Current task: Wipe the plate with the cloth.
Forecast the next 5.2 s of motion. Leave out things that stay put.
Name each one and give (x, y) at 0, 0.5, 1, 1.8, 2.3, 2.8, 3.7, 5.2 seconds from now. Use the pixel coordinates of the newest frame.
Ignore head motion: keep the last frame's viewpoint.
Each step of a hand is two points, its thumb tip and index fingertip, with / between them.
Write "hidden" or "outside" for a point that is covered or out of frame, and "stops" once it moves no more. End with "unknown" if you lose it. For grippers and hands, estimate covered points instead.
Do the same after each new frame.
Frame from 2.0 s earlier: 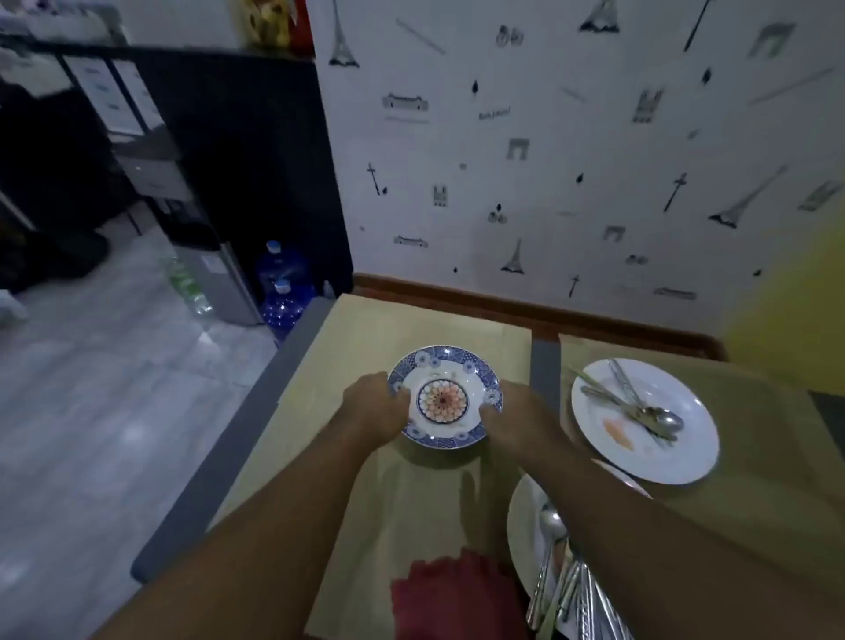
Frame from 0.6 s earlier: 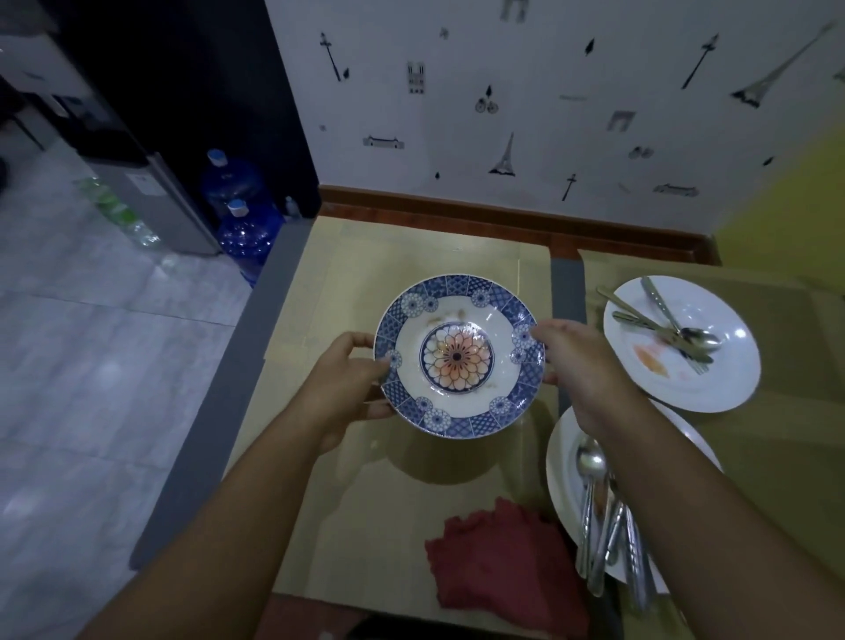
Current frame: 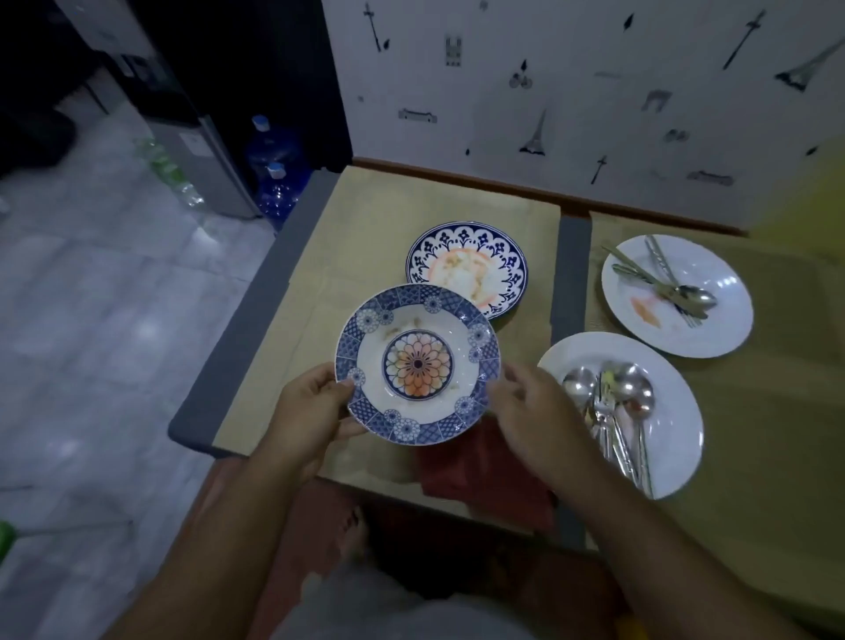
blue-rimmed plate with flower center: (417, 364) (381, 365) (384, 363) (415, 369) (424, 362) (424, 368) (448, 386) (419, 350)
red cloth: (482, 475) (471, 458) (464, 433) (379, 379) (412, 336) (429, 333) (399, 375) (427, 393)
left hand: (353, 378)/(366, 371) (320, 380)/(332, 370) (325, 379)/(334, 369) (348, 377)/(364, 370) (355, 368)/(368, 360) (357, 370)/(371, 362) (375, 381)/(388, 372) (348, 356)/(362, 345)
right hand: (490, 378)/(485, 374) (439, 465)/(459, 416) (475, 434)/(462, 418) (417, 417)/(363, 362) (425, 358)/(424, 336) (436, 359)/(431, 344) (406, 388)/(400, 386) (438, 439)/(414, 383)

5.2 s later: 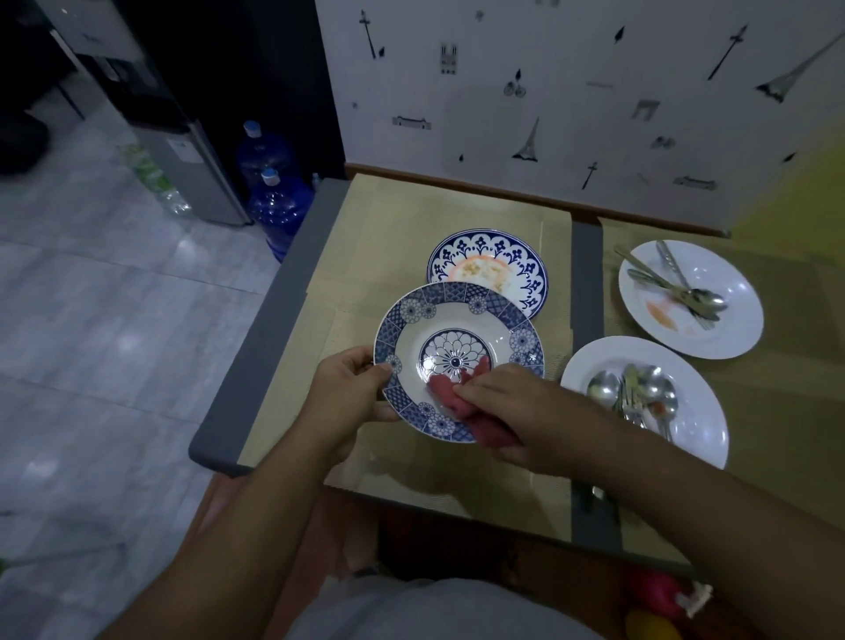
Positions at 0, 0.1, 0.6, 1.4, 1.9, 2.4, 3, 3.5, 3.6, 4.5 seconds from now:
blue-rimmed plate with flower center: (458, 360) (458, 354) (456, 318) (438, 315) (446, 334) (431, 346) (446, 356) (449, 314) (430, 324) (388, 383)
red cloth: (467, 402) (467, 395) (460, 356) (472, 288) (437, 338) (464, 363) (439, 281) (506, 315) (515, 325) (410, 383)
left hand: (387, 368)/(399, 356) (388, 362)/(401, 351) (432, 361)/(423, 295) (423, 344)/(426, 331) (387, 316)/(410, 324) (363, 336)/(383, 332) (392, 337)/(412, 334) (428, 356)/(439, 340) (417, 376)/(437, 357) (379, 447)/(388, 428)
right hand: (483, 449)/(455, 393) (486, 425)/(461, 388) (479, 366)/(469, 350) (494, 313)/(489, 263) (449, 364)/(437, 340) (474, 390)/(464, 362) (458, 296)/(436, 275) (507, 336)/(502, 304) (514, 342)/(509, 309) (423, 404)/(411, 384)

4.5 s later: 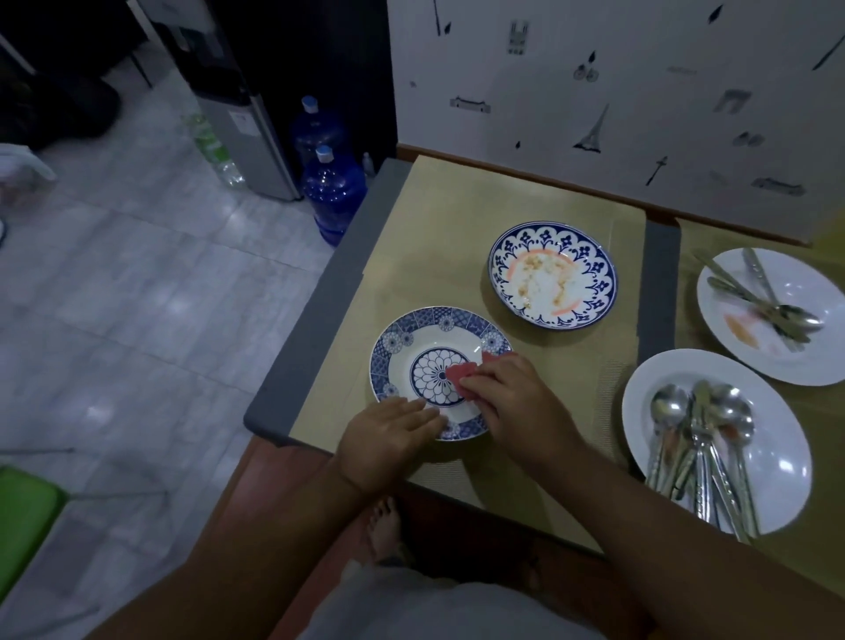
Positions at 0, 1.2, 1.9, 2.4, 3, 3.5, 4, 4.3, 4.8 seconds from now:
white plate with navy ornamental border: (552, 276) (552, 276) (552, 276) (552, 276) (573, 303) (579, 311) (565, 317) (574, 330) (576, 333)
red cloth: (466, 376) (447, 379) (560, 271) (559, 266) (541, 306) (564, 306) (568, 327) (564, 281) (527, 301)
left hand: (431, 438)/(439, 420) (429, 423)/(411, 368) (514, 278)/(504, 255) (497, 274)/(504, 263) (507, 297)/(525, 278) (498, 308)/(517, 277) (490, 317)/(508, 278) (496, 329)/(517, 290) (501, 336)/(519, 300)
right hand: (477, 399)/(467, 377) (454, 405)/(439, 378) (567, 294)/(562, 265) (564, 300)/(560, 265) (562, 345)/(532, 289) (553, 318)/(556, 303) (564, 341)/(568, 329) (559, 278)/(565, 276) (530, 325)/(529, 311)

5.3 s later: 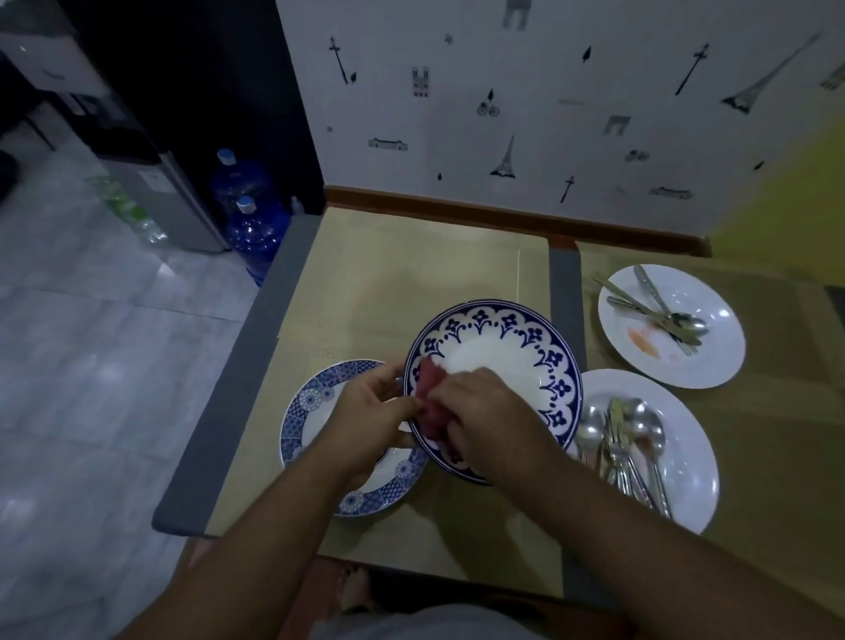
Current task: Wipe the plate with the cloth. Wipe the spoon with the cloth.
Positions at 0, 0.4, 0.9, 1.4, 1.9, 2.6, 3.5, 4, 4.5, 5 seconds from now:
white plate with navy ornamental border: (492, 391) (492, 373) (434, 305) (399, 269) (402, 276) stops
red cloth: (432, 399) (513, 390) (480, 305) (431, 286) (436, 295) (418, 288) (637, 429) (670, 472) (631, 441) (558, 425)
silver spoon: hidden hidden hidden hidden hidden hidden (596, 463) (593, 464) (574, 460) (555, 434)
left hand: (423, 406)/(436, 366) (429, 395)/(436, 359) (382, 337)/(380, 313) (351, 289)/(355, 275) (361, 288)/(363, 272) (372, 289)/(363, 263) (577, 475)/(569, 481) (583, 507)/(568, 501) (579, 507)/(589, 500) (556, 475)/(565, 470)
right hand: (453, 429)/(436, 409) (513, 408)/(506, 380) (488, 319)/(478, 285) (434, 284)/(429, 276) (437, 294)/(431, 286) (424, 290)/(417, 280) (643, 441)/(627, 400) (677, 481)/(661, 440) (635, 459)/(623, 410) (562, 450)/(549, 424)

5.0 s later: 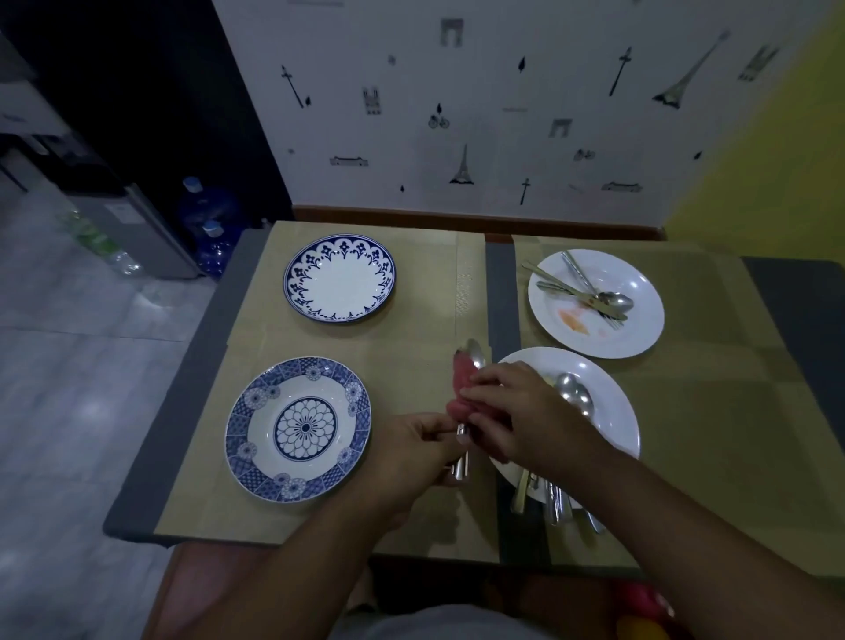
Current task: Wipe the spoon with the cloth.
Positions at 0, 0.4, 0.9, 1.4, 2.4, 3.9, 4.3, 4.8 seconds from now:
red cloth: (467, 393) (450, 361) (444, 351) (440, 346) (448, 332) (460, 347) (425, 342) (458, 342)
silver spoon: (467, 402) (452, 382) (445, 379) (441, 371) (433, 374) (439, 381) (428, 387) (421, 364)
left hand: (468, 439)/(477, 435) (448, 415)/(459, 410) (442, 411)/(453, 405) (438, 401)/(449, 392) (424, 399)/(433, 384) (426, 417)/(436, 401) (423, 409)/(433, 397) (417, 394)/(425, 387)
right hand: (469, 415)/(462, 394) (455, 387)/(446, 372) (448, 367)/(441, 359) (444, 358)/(437, 350) (452, 337)/(443, 314) (455, 323)/(445, 327) (432, 358)/(429, 355) (453, 328)/(449, 325)

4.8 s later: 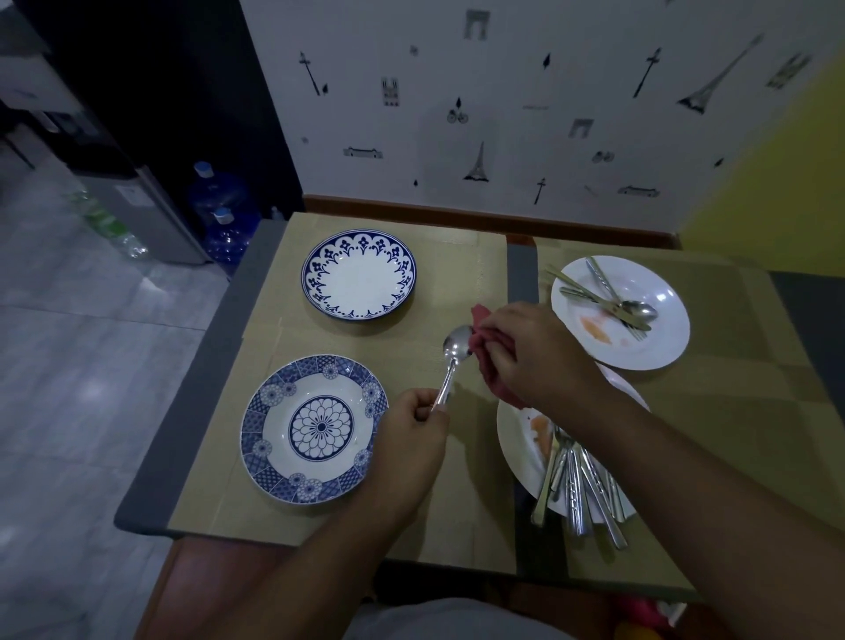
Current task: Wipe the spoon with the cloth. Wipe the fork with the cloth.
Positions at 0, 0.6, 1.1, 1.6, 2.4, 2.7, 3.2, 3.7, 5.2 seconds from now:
red cloth: (487, 350) (496, 387) (524, 424) (525, 428) (578, 417) (631, 430) (627, 433) (618, 433) (502, 385)
silver spoon: (449, 371) (460, 411) (460, 445) (467, 443) (475, 431) stops
silver fork: hidden hidden hidden hidden (590, 483) (590, 483) (597, 465) (595, 463) (532, 445)
left hand: (444, 401)/(451, 394) (450, 441)/(454, 429) (461, 468)/(463, 465) (469, 464)/(469, 463) (527, 438)/(525, 432) (549, 457)/(552, 465) (589, 502)/(554, 488) (573, 494)/(552, 473) (513, 457)/(530, 461)
right hand: (483, 336)/(478, 332) (499, 380)/(491, 373) (529, 420)/(517, 404) (527, 425)/(516, 406) (581, 415)/(571, 389) (637, 429)/(624, 406) (631, 443)/(618, 423) (620, 438)/(607, 420) (509, 391)/(503, 375)

